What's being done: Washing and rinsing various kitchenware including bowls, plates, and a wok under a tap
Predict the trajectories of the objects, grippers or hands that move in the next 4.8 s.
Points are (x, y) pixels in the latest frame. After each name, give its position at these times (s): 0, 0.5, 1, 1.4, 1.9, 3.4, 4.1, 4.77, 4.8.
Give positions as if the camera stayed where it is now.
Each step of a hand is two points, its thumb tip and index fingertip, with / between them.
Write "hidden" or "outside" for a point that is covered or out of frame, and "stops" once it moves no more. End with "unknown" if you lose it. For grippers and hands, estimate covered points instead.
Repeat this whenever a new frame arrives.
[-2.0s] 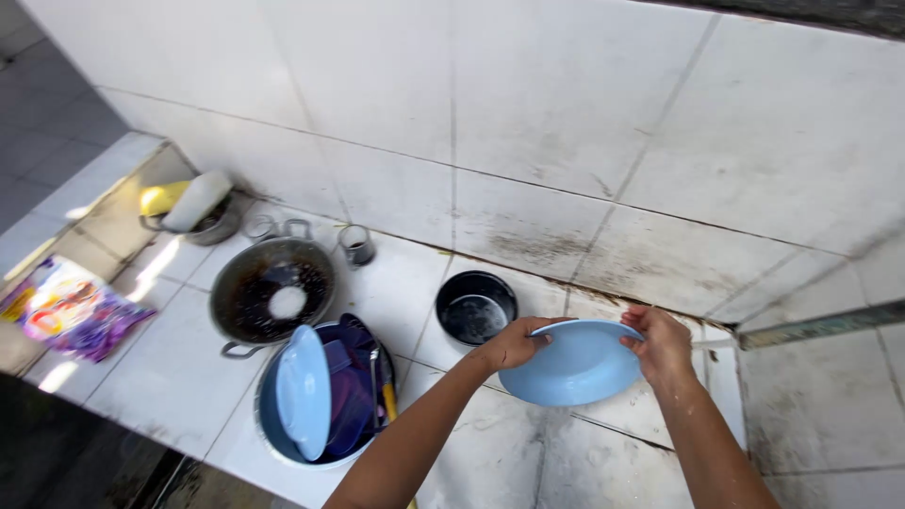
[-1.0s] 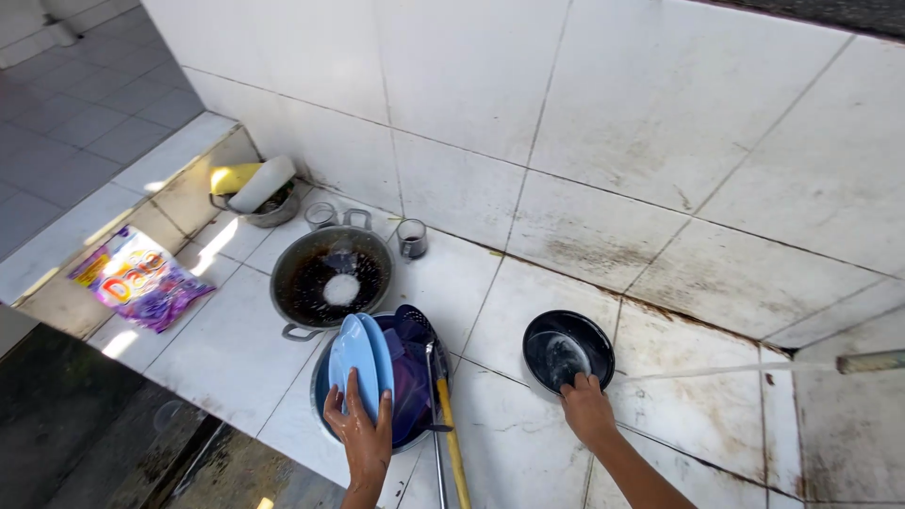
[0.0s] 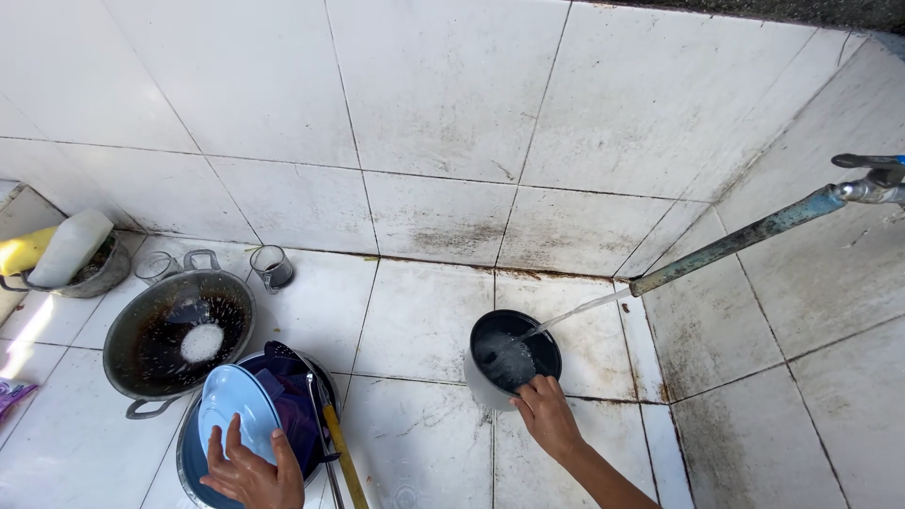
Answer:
silver pot with black interior: (512, 359) (521, 355) (538, 317) (563, 344) (554, 331) (564, 341) (550, 331) (216, 444) (216, 447)
left hand: (275, 430)/(236, 420) (411, 409)/(393, 380) (533, 395)/(516, 312) (531, 364)/(510, 317) (520, 352)/(508, 314) (571, 346)/(545, 311) (488, 298)/(501, 301) (170, 476)/(137, 468) (167, 480)/(138, 472)
right hand: (513, 399)/(519, 398) (565, 363)/(552, 360) (576, 319)/(559, 318) (573, 282)/(568, 302) (551, 315)/(531, 337) (610, 332)/(593, 339) (608, 328)/(585, 328) (288, 403)/(289, 397) (287, 410)/(289, 398)

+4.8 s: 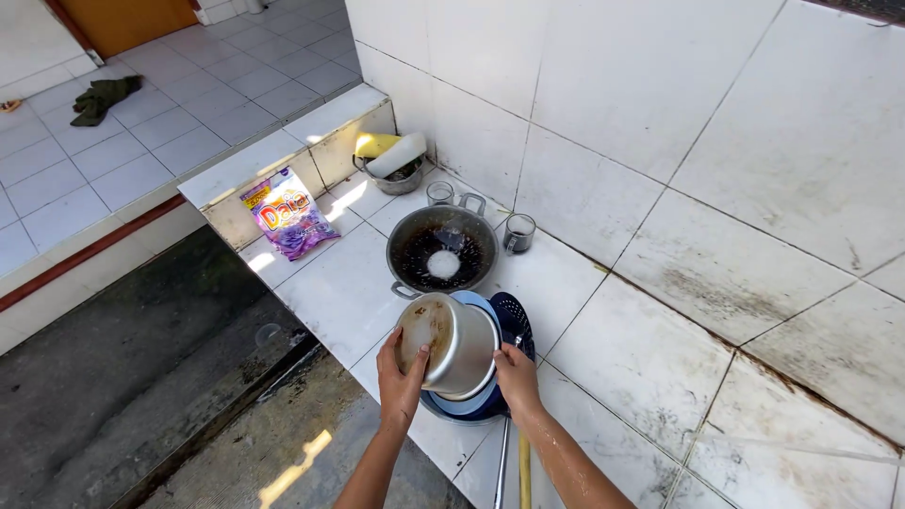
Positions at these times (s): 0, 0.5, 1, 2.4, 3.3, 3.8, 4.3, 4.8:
dark two-handled wok: (441, 250) (441, 250) (443, 244) (667, 385) (727, 471) (720, 445) (728, 435) (732, 442)
left hand: (422, 347)/(400, 329) (388, 312)/(383, 311) (419, 272)/(389, 281) (582, 408)/(582, 410) (634, 448)/(634, 467) (665, 383)/(662, 359) (652, 388)/(648, 369) (656, 393)/(649, 371)
right hand: (498, 350)/(498, 342) (529, 383)/(524, 376) (754, 459)/(733, 441) (849, 457)/(873, 462) (778, 439)/(770, 456) (716, 503)/(745, 472) (657, 400)/(671, 384) (660, 416)/(677, 390)

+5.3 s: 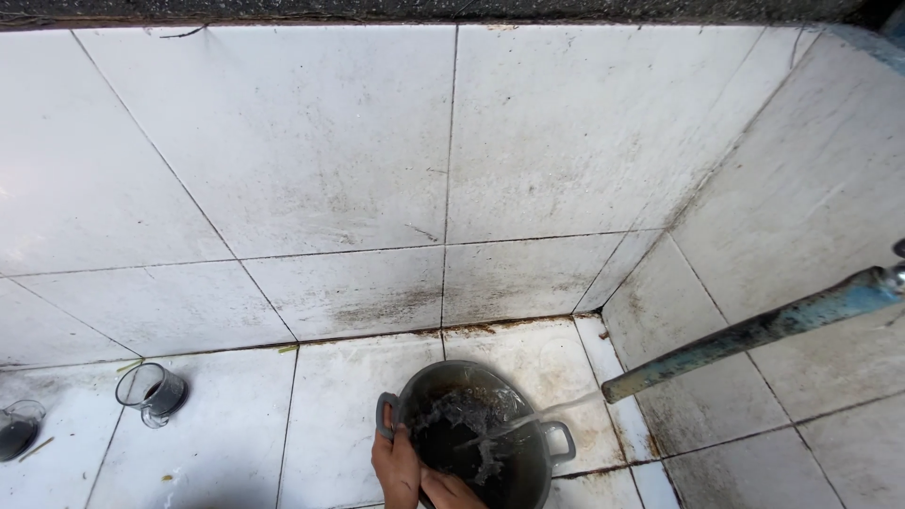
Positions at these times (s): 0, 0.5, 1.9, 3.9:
dark two-handled wok: (474, 436) (507, 408) (546, 480) (256, 464)
left hand: (399, 425)/(389, 405) (571, 411)/(540, 369) outside/(477, 500) (90, 491)/(84, 442)
right hand: (422, 468)/(413, 448) (570, 410)/(557, 399) (484, 399)/(507, 432) (606, 270)/(620, 235)

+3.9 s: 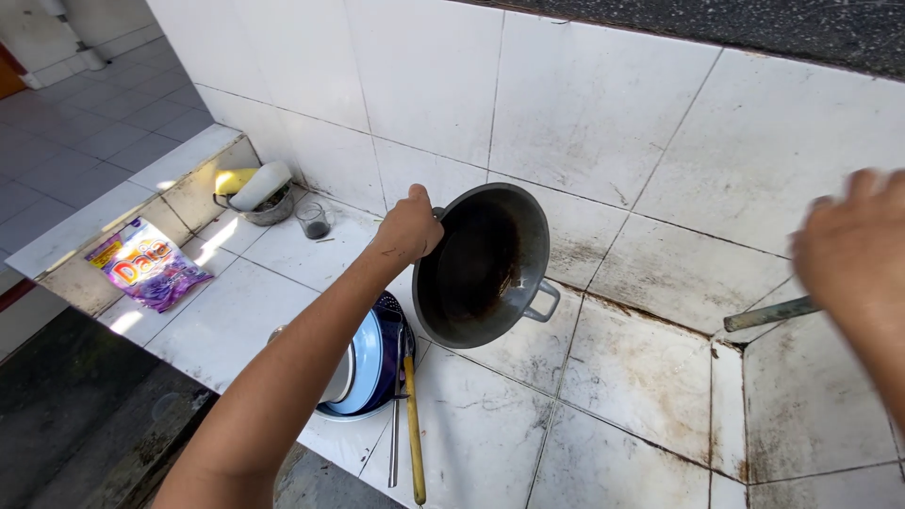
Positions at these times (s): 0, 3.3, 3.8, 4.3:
light blue plate: (362, 362) (162, 126) (162, 120) (142, 110)
silver pot with black interior: (334, 373) (52, 82) (72, 79) (48, 68)
dark two-handled wok: (481, 266) (20, 266) (26, 260) (32, 253)
round basin with purple dishes: (361, 368) (237, 175) (226, 165) (215, 157)
yellow-handled utensil: (413, 410) (148, 201) (137, 177) (117, 165)
steel-handled utensil: (396, 413) (119, 192) (115, 171) (94, 157)
left hand: (420, 230)/(418, 212) outside unknown
right hand: (771, 246)/(797, 231) (244, 189)/(243, 190) (224, 177)/(229, 180) (214, 170)/(215, 178)

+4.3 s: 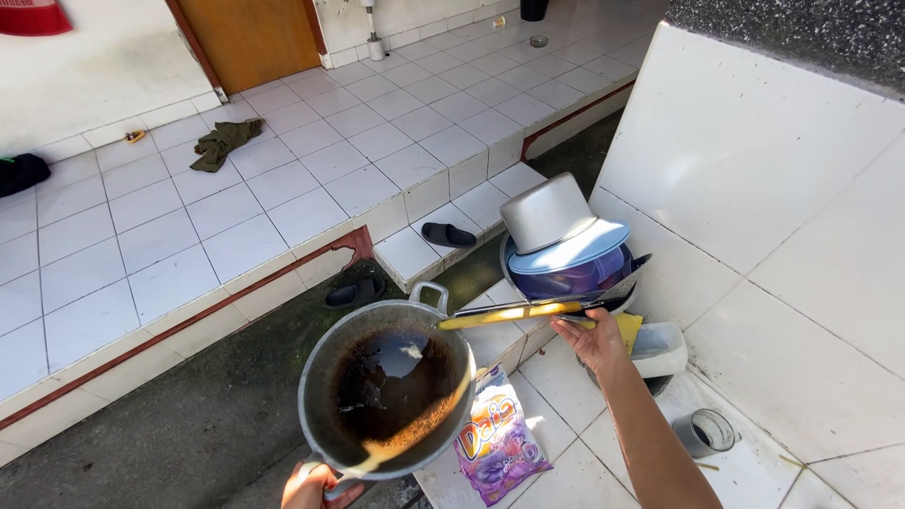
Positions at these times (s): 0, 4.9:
left hand: (333, 484)/(324, 470) outside

